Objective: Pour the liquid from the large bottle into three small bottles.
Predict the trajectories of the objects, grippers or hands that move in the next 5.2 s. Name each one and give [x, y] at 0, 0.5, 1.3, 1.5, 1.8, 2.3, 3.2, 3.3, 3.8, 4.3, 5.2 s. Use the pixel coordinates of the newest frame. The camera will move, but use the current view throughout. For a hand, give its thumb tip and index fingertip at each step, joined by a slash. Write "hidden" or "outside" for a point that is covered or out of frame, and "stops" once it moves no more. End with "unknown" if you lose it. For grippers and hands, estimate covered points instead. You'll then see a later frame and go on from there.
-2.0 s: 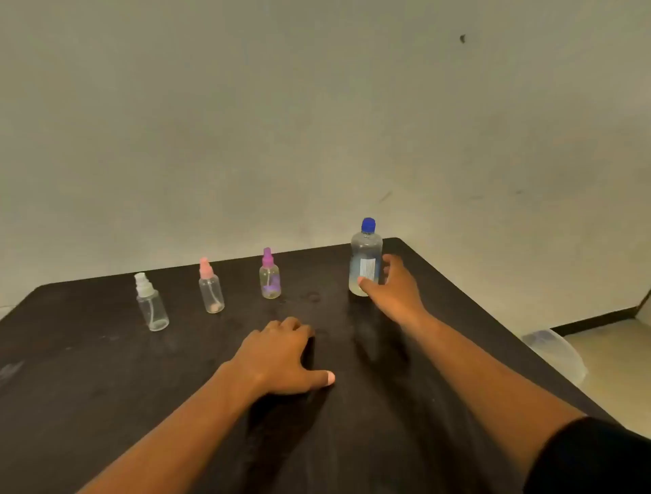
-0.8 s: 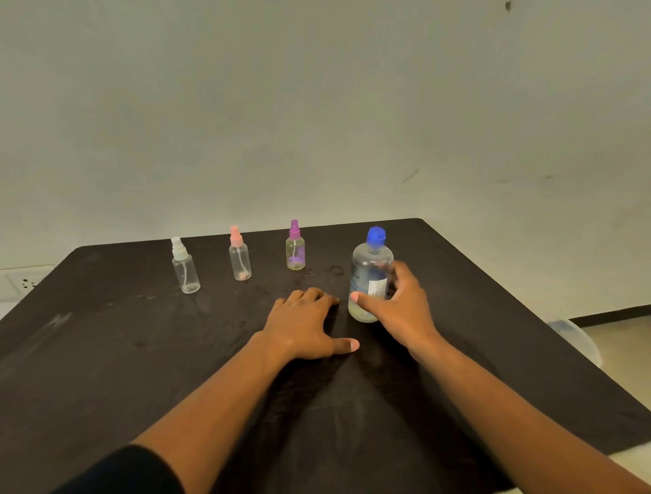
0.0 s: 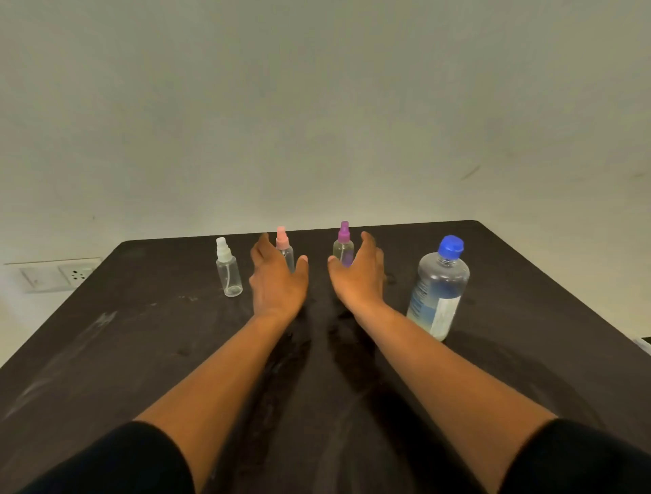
small yellowish bottle with purple label: [344, 253] [339, 253] [342, 328] [341, 329] stops
purple spray top with tube: [344, 231] [342, 232] [342, 298] stops
small clear bottle with pink bit inside: [287, 257] [286, 259] [282, 327] [281, 331] stops
pink spray top with tube: [282, 237] [284, 237] [279, 298] stops
small clear bottle: [230, 277] [230, 277] [230, 277] [230, 277] [230, 277] [230, 276] [216, 340] stops
white spray top with tube: [223, 249] [223, 249] [223, 249] [223, 249] [223, 249] [224, 251] [206, 309] stops
left hand: [303, 255]/[266, 234] [299, 259]/[287, 255] [300, 329]/[282, 317] [297, 343]/[273, 307] [230, 293]/[200, 277] [243, 269]/[226, 268] [225, 336]/[184, 304] [216, 331]/[175, 303] [442, 285]/[428, 256] [457, 265]/[439, 248] [458, 271]/[438, 247]
right hand: [333, 254]/[366, 230] [328, 257]/[342, 244] [324, 330]/[339, 314] [314, 337]/[338, 306] [317, 343]/[351, 293] [324, 347]/[343, 310] [324, 349]/[352, 307] [337, 351]/[363, 306] [460, 242]/[469, 226] [451, 254]/[443, 240] [446, 249]/[445, 237]

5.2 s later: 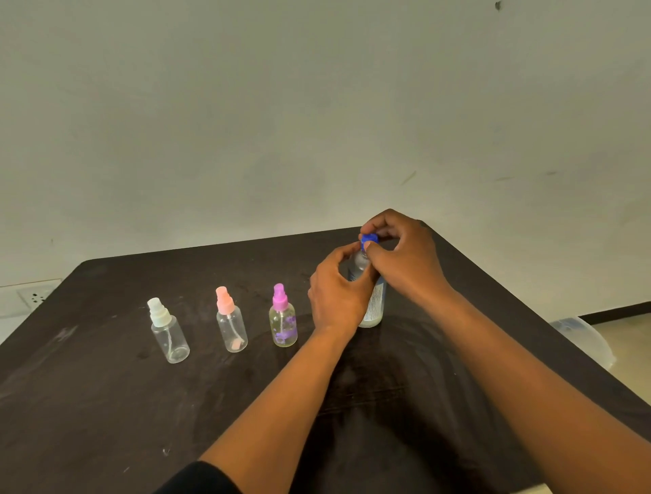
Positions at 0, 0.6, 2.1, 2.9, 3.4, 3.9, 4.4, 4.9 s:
blue screw cap: [369, 240] [381, 228] [405, 334] stops
purple spray top with tube: [280, 296] [280, 296] [280, 296] [284, 294] [281, 294] [279, 295] [278, 297] [300, 270]
left hand: [377, 262]/[362, 243] [379, 256]/[363, 243] [296, 317]/[259, 278] [290, 321]/[293, 299] [295, 324]/[293, 303] [295, 323]/[292, 296] [293, 325]/[291, 300] [302, 315]/[290, 300]
right hand: [366, 245]/[363, 234] [386, 232]/[367, 210] [300, 298]/[302, 284] [281, 306]/[279, 285] [278, 301]/[287, 273] [283, 302]/[285, 273] [277, 305]/[285, 272] [315, 259]/[333, 241]

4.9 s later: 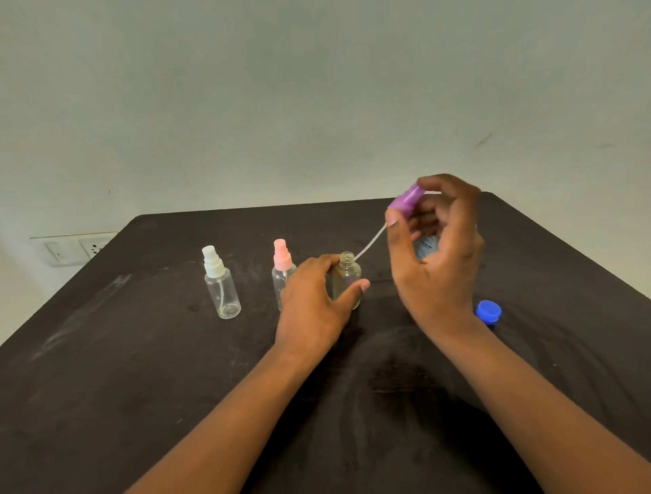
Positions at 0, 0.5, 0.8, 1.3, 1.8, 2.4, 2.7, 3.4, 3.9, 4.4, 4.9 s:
purple spray top with tube: [405, 202] [370, 296] [365, 317] [347, 336] stops
small clear bottle with pink bit inside: [281, 286] [281, 286] [281, 286] [281, 286] [286, 290] [311, 303] [311, 300] [301, 294] [298, 298] [302, 295] [304, 291]
pink spray top with tube: [282, 255] [282, 255] [282, 255] [282, 255] [282, 255] [339, 269] [343, 269] [337, 267] [335, 273] [341, 269] [354, 236]
left hand: [367, 279]/[353, 262] [359, 283]/[337, 233] [345, 277]/[344, 228] [260, 240]/[259, 204] [300, 274]/[284, 259] [333, 300]/[322, 271] [335, 301]/[322, 273] [326, 299]/[318, 267] [327, 299]/[316, 268] [328, 299]/[317, 270] [326, 292]/[315, 268]
right hand: [397, 209]/[421, 186] [366, 288]/[372, 266] [361, 320]/[369, 284] [342, 263]/[376, 258] [339, 256]/[351, 252] [312, 277]/[335, 273] [316, 274]/[334, 278] [317, 273]/[332, 264] [319, 283]/[326, 264] [321, 268]/[335, 267] [337, 251]/[377, 218]

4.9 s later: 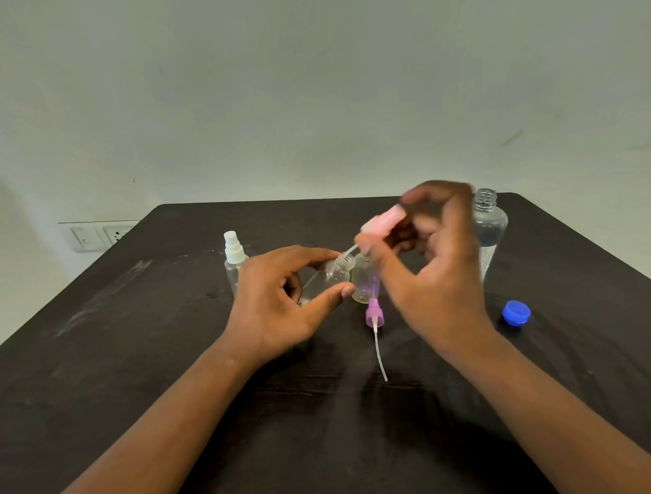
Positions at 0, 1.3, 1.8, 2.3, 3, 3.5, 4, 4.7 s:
small clear bottle with pink bit inside: [325, 279] [301, 283] stops
pink spray top with tube: [381, 223] [312, 323] stops
small clear bottle: [234, 276] hidden [229, 284] [231, 264] [305, 280] [311, 276] [310, 271] [293, 273]
white spray top with tube: [234, 247] [234, 247] [230, 246] [220, 231] [351, 258] [366, 254] [363, 253] [349, 258]
left hand: [348, 281]/[337, 257] [247, 214]/[247, 209] [247, 234]/[230, 228] [244, 228]/[225, 232] [350, 285]/[334, 234] [351, 287]/[329, 255] [344, 277]/[332, 257] [321, 249]/[321, 271]
right hand: [363, 238]/[407, 205] [294, 318]/[313, 306] [286, 324]/[303, 307] [302, 302]/[314, 296] [326, 256]/[339, 265] [337, 248]/[340, 258] [338, 251]/[338, 257] [338, 266]/[330, 253]

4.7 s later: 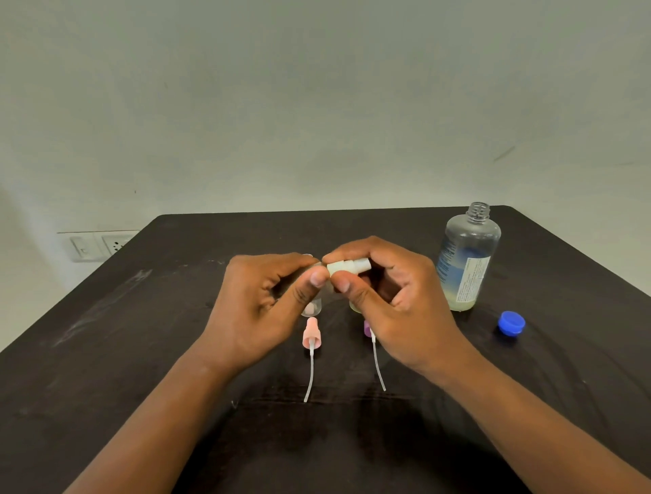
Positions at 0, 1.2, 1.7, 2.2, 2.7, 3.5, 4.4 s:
small clear bottle: [295, 282] [295, 284] [285, 282] [293, 283] [275, 255] [255, 287] [249, 293]
white spray top with tube: [348, 268] [356, 270] [342, 262] [353, 268] [396, 225] [306, 287] [258, 329]
left hand: [320, 259]/[320, 281] [326, 266]/[328, 275] [313, 254]/[320, 265] [320, 262]/[322, 273] [271, 233]/[284, 248] [264, 261]/[259, 269] [261, 270]/[264, 271]
right hand: [336, 276]/[329, 264] [332, 259]/[333, 272] [334, 275]/[329, 256] [335, 267]/[330, 258] [382, 237]/[398, 207] [298, 298]/[317, 270] [234, 326]/[256, 320]

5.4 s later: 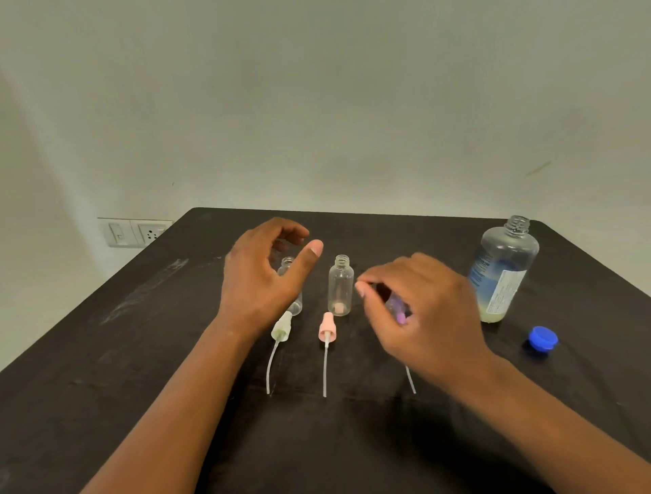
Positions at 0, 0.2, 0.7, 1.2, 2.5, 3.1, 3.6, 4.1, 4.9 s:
large clear bottle with blue and white label: [501, 272] [501, 272] [501, 272] [510, 273] [497, 253] [490, 256] [493, 255] [497, 254] [506, 255]
small yellowish bottle with purple label: [397, 299] [397, 299] [397, 299] [408, 279] [441, 284] [448, 294] [448, 297] stops
left hand: [316, 241]/[307, 237] [339, 244]/[332, 234] [426, 264]/[395, 248] [413, 280]/[390, 283] [451, 283]/[430, 255] [459, 290]/[440, 265] [461, 290]/[438, 267] [462, 293]/[438, 273] [461, 296]/[442, 276]
right hand: [367, 282]/[366, 281] [438, 250]/[437, 247] [512, 228]/[552, 203] [473, 261]/[516, 246] [451, 270]/[485, 220] [457, 275]/[473, 221] [475, 277]/[471, 224] [483, 284]/[472, 226] [493, 285]/[473, 225]

